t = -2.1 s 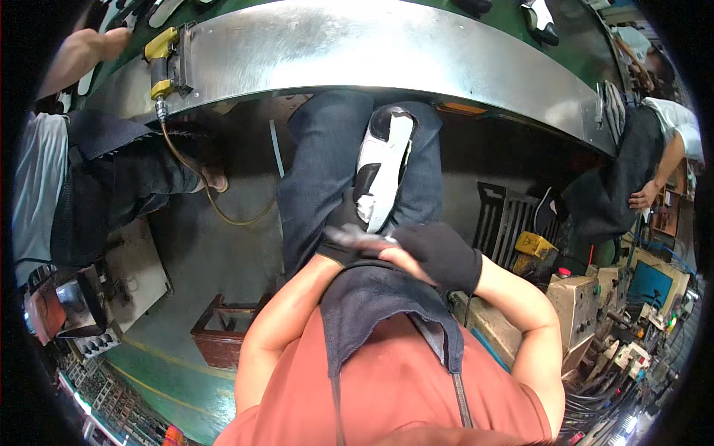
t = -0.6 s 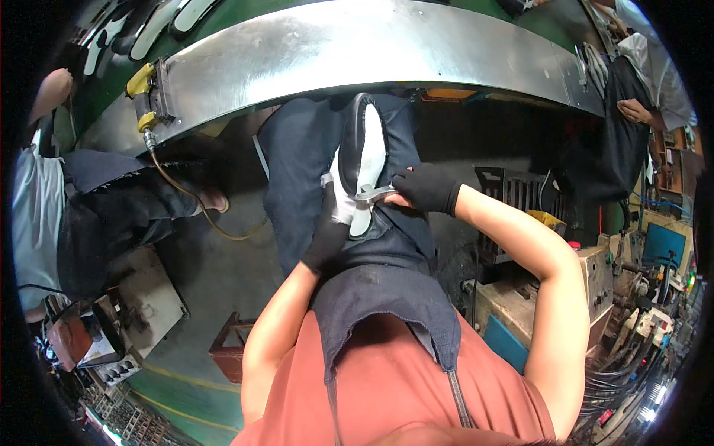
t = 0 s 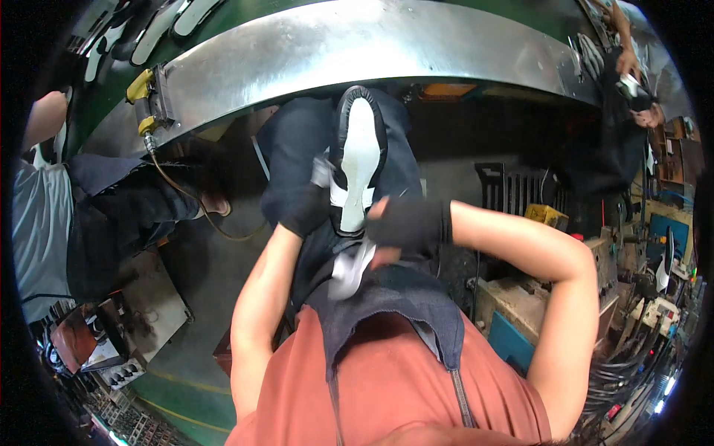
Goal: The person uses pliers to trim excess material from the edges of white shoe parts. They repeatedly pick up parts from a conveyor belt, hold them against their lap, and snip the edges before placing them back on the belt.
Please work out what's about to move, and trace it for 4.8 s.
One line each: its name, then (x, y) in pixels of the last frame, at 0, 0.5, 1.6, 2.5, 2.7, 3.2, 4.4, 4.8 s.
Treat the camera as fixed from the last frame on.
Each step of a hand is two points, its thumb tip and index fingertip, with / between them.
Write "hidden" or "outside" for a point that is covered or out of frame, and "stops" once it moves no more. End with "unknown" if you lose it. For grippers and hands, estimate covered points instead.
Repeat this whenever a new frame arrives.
metal pliers: (355, 268) (371, 184) (359, 194) (411, 214) (407, 229) (395, 174) (420, 183) (373, 191)
black and white shoe: (358, 161) (364, 165) (368, 166) (354, 171) (352, 163) outside stops
black and white shoe: (195, 14) (195, 14) (195, 14) (195, 14) (195, 14) (195, 14) (329, 178) (352, 181)
left hand: (328, 160)/(349, 151) (349, 169)/(352, 154) (378, 181)/(352, 143) (364, 199)/(327, 145) (367, 172)/(329, 115) (321, 64)/(328, 40) (296, 165)/(286, 131) (324, 120)/(351, 123)
right hand: (374, 260)/(383, 237) (389, 199)/(410, 197) (392, 214)/(402, 202) (418, 220)/(406, 236) (411, 234)/(405, 261) (399, 180)/(390, 202) (429, 191)/(411, 216) (395, 198)/(370, 215)

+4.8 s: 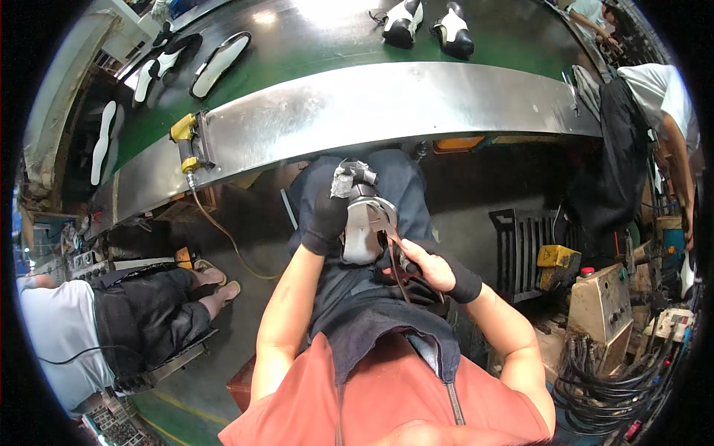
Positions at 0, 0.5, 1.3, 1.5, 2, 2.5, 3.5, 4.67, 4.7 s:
metal pliers: (387, 234) (392, 213) (376, 209) (378, 212) (362, 219) (374, 215) (375, 199) (370, 239) (370, 238)
black and white shoe: (365, 217) (363, 217) (361, 208) (362, 206) (350, 211) (362, 213) (364, 217) (365, 226) (362, 227)
left hand: (347, 174)/(369, 177) (352, 174)/(366, 167) (363, 169)/(370, 165) (355, 161)/(369, 161) (342, 180)/(360, 179) (355, 177)/(372, 176) (343, 192)/(341, 185) (345, 213)/(349, 206) (352, 213)/(348, 202)
right hand: (406, 240)/(385, 255) (407, 216)/(391, 239) (379, 226)/(375, 238) (388, 219)/(374, 231) (364, 240)/(364, 245) (380, 231)/(381, 241) (384, 198)/(385, 227) (379, 248)/(382, 258) (385, 244)/(388, 255)

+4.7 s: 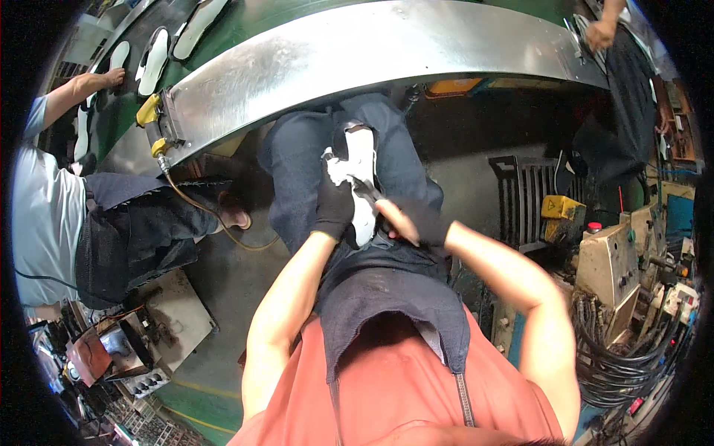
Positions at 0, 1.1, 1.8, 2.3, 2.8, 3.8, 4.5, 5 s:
metal pliers: (368, 194) (375, 206) (432, 207) (388, 202) (384, 188) (385, 167) (354, 243) (390, 161)
black and white shoe: (359, 182) (370, 169) (341, 199) (389, 168) (370, 154) (376, 161) (368, 159) (376, 161)
left hand: (348, 168)/(343, 156) (363, 201)/(366, 192) (326, 226)/(308, 184) (375, 213)/(359, 187) (378, 212)/(354, 180) (388, 193)/(339, 155) (345, 159)/(348, 148) (359, 148)/(359, 143)
right hand: (386, 201)/(389, 212) (394, 214)/(405, 210) (447, 220)/(458, 220) (407, 208)/(426, 208) (403, 192)/(418, 177) (400, 176)/(420, 171) (379, 229)/(394, 211) (410, 173)/(425, 176)

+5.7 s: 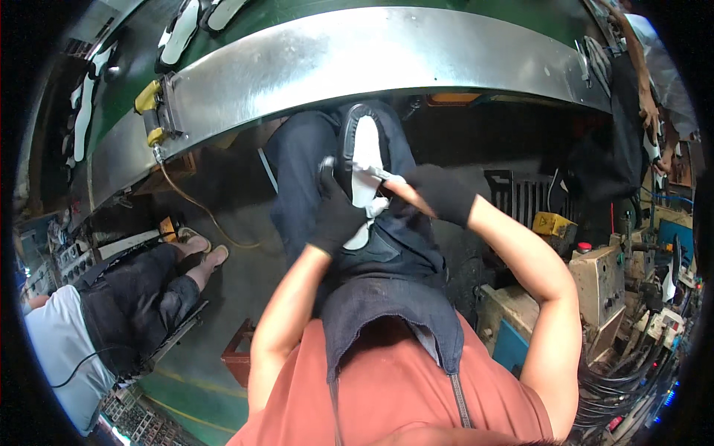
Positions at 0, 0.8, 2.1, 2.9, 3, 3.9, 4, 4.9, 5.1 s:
metal pliers: (383, 176) (413, 209) (382, 147) (368, 220) (392, 273) (412, 193) (407, 190) (405, 173) (408, 186)
black and white shoe: (363, 173) (334, 205) (321, 138) (321, 167) (339, 201) outside outside outside outside
black and white shoe: (225, 12) (225, 12) (225, 12) (225, 12) (225, 12) (225, 12) (225, 12) (259, 61) (281, 178)
left hand: (383, 201)/(329, 159) (359, 189)/(351, 170) (332, 113)/(328, 86) (314, 173)/(330, 135) (327, 215)/(327, 161) outside outside (213, 104)/(206, 83) (285, 158)/(272, 127)
right hand: (393, 188)/(406, 191) (419, 213)/(410, 239) (382, 175)/(371, 190) (367, 229)/(355, 214) (386, 264)/(375, 248) (422, 200)/(395, 225) (415, 198)/(391, 223) (414, 180)/(397, 173) (419, 200)/(399, 205)

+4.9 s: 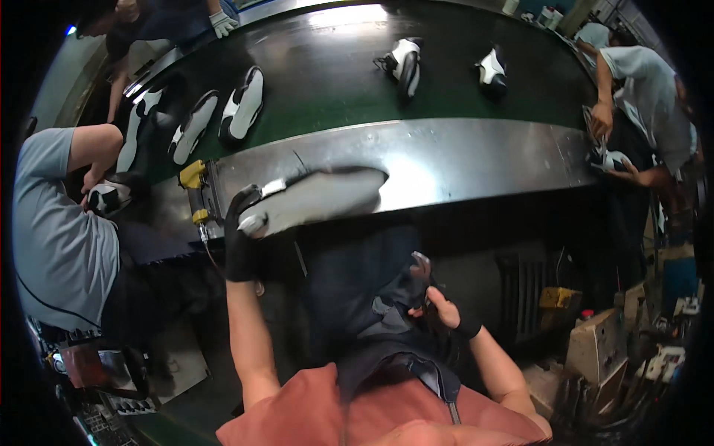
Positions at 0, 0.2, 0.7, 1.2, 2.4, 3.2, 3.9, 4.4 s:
metal pliers: (422, 281) (424, 295) (387, 290) (387, 279) (402, 334) (404, 276) (402, 303) (397, 312)
black and white shoe: (315, 198) (337, 310) (377, 303) (382, 291) (372, 302) (378, 298) (385, 297) (386, 301)
left hand: (263, 211)/(256, 189) (327, 272)/(317, 245) (370, 252)/(379, 245) (367, 244)/(383, 241) (367, 297)/(367, 277) (366, 272)/(358, 263) (384, 285)/(379, 266) (392, 320)/(368, 285)
right hand: (429, 288)/(415, 280) (433, 307)/(416, 309) (401, 293)/(381, 307) (393, 297)/(392, 308) (402, 346)/(401, 338) (410, 271)/(404, 292) (412, 311)/(414, 310) (411, 325)/(413, 322)

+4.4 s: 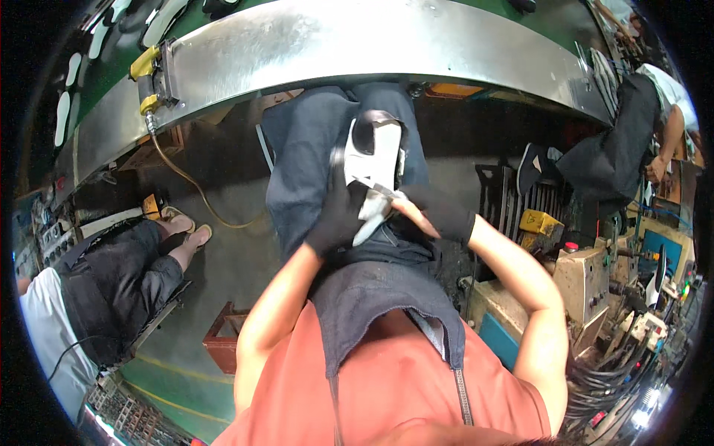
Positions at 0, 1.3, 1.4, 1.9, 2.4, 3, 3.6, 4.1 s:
metal pliers: (384, 194) (441, 220) (438, 208) (374, 185) (376, 213) (375, 156) (363, 221) (394, 156)
black and white shoe: (374, 173) (327, 191) (327, 168) (366, 146) (343, 139) (364, 143) (368, 142) (365, 151)
left hand: (374, 208)/(346, 166) (319, 223)/(299, 166) (336, 159)/(311, 126) (370, 196)/(349, 166) (350, 171)/(322, 150) (366, 164)/(347, 131) (362, 169)/(348, 136) (360, 149)/(354, 131)
right hand: (401, 211)/(402, 209) (457, 236)/(460, 231) (450, 229)/(453, 235) (394, 192)/(409, 180) (383, 221)/(389, 215) (393, 163)/(411, 157) (386, 216)/(394, 194) (416, 177)/(423, 175)

